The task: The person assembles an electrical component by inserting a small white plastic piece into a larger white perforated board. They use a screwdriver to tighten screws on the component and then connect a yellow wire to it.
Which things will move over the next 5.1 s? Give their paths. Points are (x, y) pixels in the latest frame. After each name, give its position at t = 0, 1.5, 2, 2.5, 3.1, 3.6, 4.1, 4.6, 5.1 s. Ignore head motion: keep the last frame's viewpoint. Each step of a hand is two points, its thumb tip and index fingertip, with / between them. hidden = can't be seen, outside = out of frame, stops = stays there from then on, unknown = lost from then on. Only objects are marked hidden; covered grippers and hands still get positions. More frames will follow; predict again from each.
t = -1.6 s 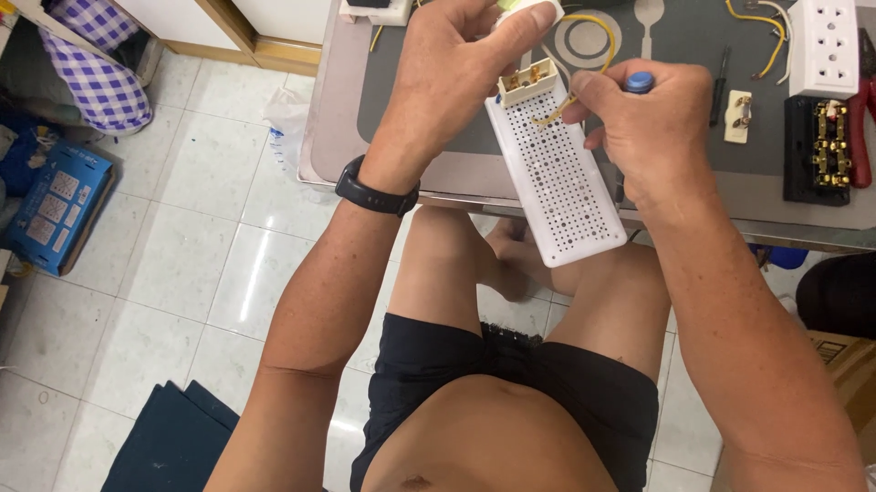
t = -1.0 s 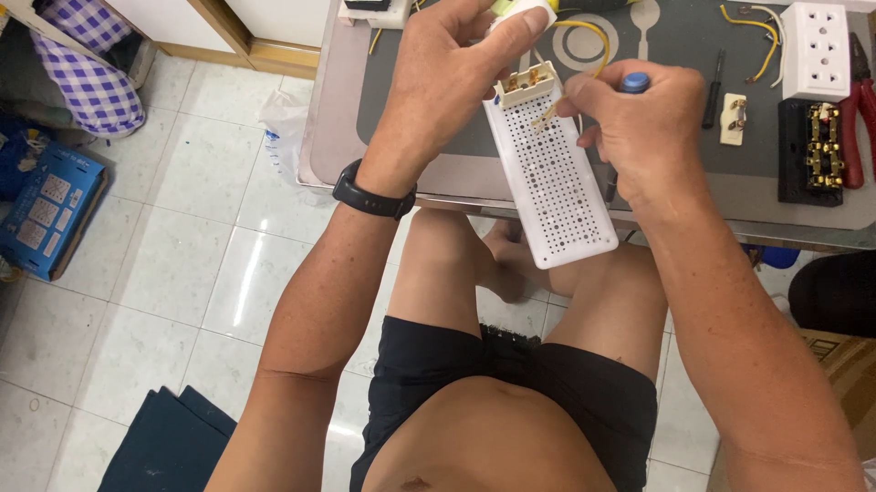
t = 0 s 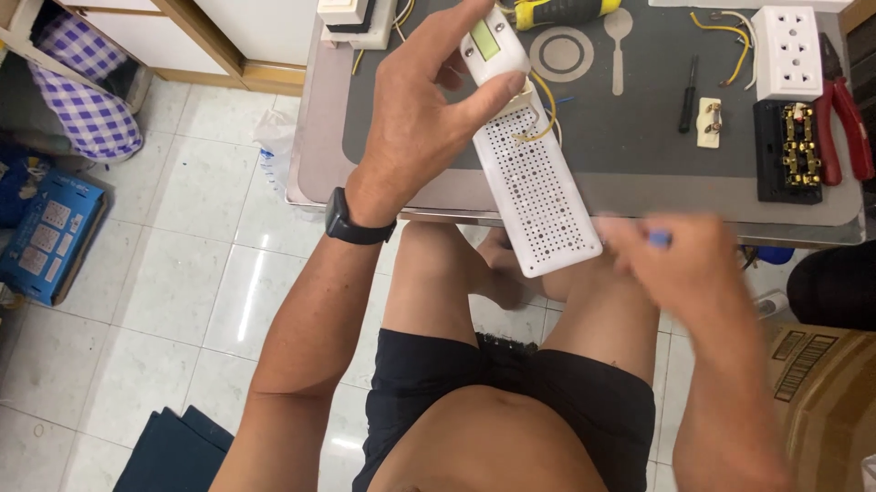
white perforated board: (534, 184) (591, 193) (600, 205) (609, 206) (592, 199) (595, 186) (606, 186) (622, 202) (646, 216)
white switch with green rocker: (494, 49) (529, 93) (548, 114) (547, 131) (555, 106) (576, 97) (598, 83) (619, 74) (600, 66)
blue-handled screwdriver: (658, 239) (628, 314) (632, 330) (636, 335) (616, 311) (617, 300) (626, 298) (660, 315) (681, 331)
yellow wire: (552, 107) (561, 136) (582, 157) (584, 181) (578, 152) (601, 147) (599, 140) (611, 142) (586, 136)
left hand: (513, 77)/(492, 4) (541, 121)/(533, 31) (541, 158)/(574, 58) (505, 166)/(589, 115) (550, 149)/(582, 71) (552, 147)/(611, 69) (570, 129)/(630, 26) (603, 58)/(651, 60) (584, 110)/(644, 49)
right hand: (594, 225)/(623, 270) (587, 279)/(572, 258) (595, 297)/(577, 268) (603, 300)/(582, 279) (588, 278)/(568, 262) (590, 267)/(570, 252) (601, 265)/(579, 243) (630, 284)/(596, 263) (648, 293)/(611, 300)

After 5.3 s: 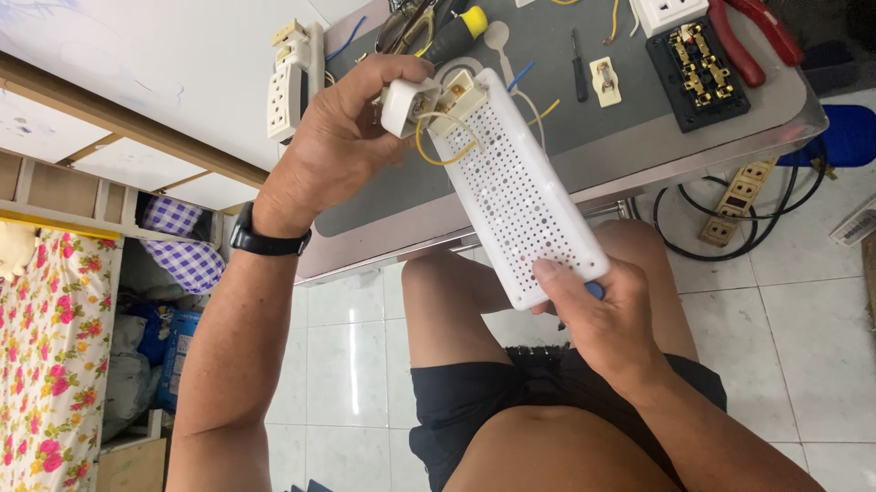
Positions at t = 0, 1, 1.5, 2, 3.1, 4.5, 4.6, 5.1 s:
white perforated board: (513, 193) (469, 192) (473, 189) (469, 171) (388, 261) (413, 286) (421, 277) (467, 236)
white switch with green rocker: (407, 107) (432, 116) (443, 133) (437, 164) (358, 242) (398, 249) (407, 241) (446, 204)
blue-handled screwdriver: (593, 291) (537, 242) (565, 206) (487, 270) hidden (552, 285) (559, 275) (487, 332)
yellow wire: (427, 157) (519, 141) (520, 139) (515, 160) (457, 257) (503, 264) (508, 256) (518, 244)
left hand: (413, 143)/(431, 82) (436, 140)/(439, 92) (461, 132)/(455, 119) (497, 181)/(423, 109) (397, 286)/(363, 177) (429, 307)/(404, 207) (432, 285)/(400, 195) (487, 240)/(430, 168)
right hand: (540, 267)/(526, 260) (496, 232)/(506, 239) (513, 205)/(547, 236) (456, 260)/(467, 274) (407, 246)/(429, 272) (515, 283)/(525, 303) (521, 269)/(529, 273) (444, 347)/(447, 325)

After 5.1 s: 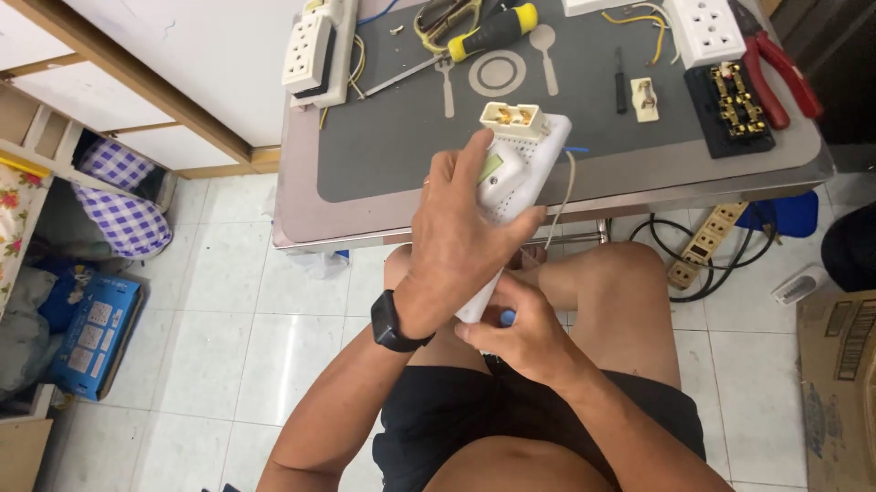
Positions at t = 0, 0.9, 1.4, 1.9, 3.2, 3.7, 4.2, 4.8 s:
white perforated board: (509, 212) (488, 218) (480, 217) (492, 206) (501, 208) (501, 200) (514, 195) (527, 196)
white switch with green rocker: (498, 172) (475, 184) (470, 174) (472, 162) (483, 165) (483, 157) (491, 156) (505, 159)
blue-handled screwdriver: (506, 318) (503, 313) (514, 306) (510, 305) (510, 307) (515, 305) (524, 310) (523, 313)
yellow wire: (550, 233) (585, 205) (534, 220) (574, 215) (565, 225) (567, 222) (578, 227) (598, 240)
left hand: (535, 216)/(488, 133) (502, 195)/(469, 154) (478, 209)/(468, 148) (474, 187)/(457, 137) (472, 180)/(462, 152) (473, 177)/(458, 143) (487, 182)/(466, 139) (498, 181)/(479, 144)
right hand: (459, 328)/(463, 306) (471, 318)/(461, 297) (477, 317)/(464, 296) (478, 311)/(472, 292) (468, 307)/(470, 295) (475, 306)/(474, 285) (490, 310)/(484, 282) (492, 310)/(490, 288)

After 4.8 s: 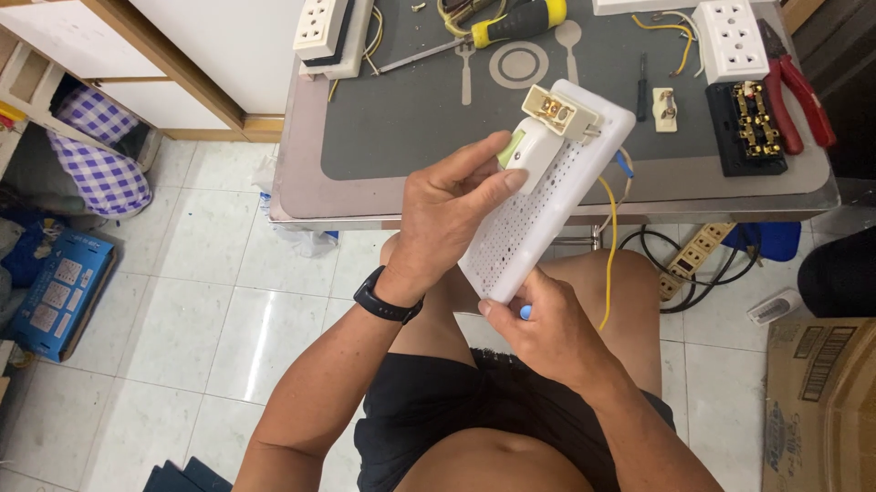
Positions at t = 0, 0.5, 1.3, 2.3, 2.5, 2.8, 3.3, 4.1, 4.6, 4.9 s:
white perforated board: (545, 194) (534, 191) (543, 191) (516, 191) stops
white switch with green rocker: (528, 153) (528, 149) (555, 160) (520, 140) stops
blue-handled screwdriver: (526, 312) (523, 307) (535, 300) (541, 317) (548, 231) (559, 90) (548, 95) (523, 77) (537, 69) (530, 77)
yellow wire: (612, 246) (594, 225) (555, 239) (573, 219) stops
left hand: (519, 176)/(503, 135) (530, 178)/(509, 129) (559, 196)/(546, 158) (523, 169)/(514, 126) stops
right hand: (494, 306)/(494, 283) (489, 302)/(484, 276) (497, 305)/(481, 285) (504, 306)/(498, 286) (661, 45)/(635, 51) outside/(570, 43) outside (494, 48)/(515, 19) (535, 58)/(559, 40) (520, 76)/(549, 44)

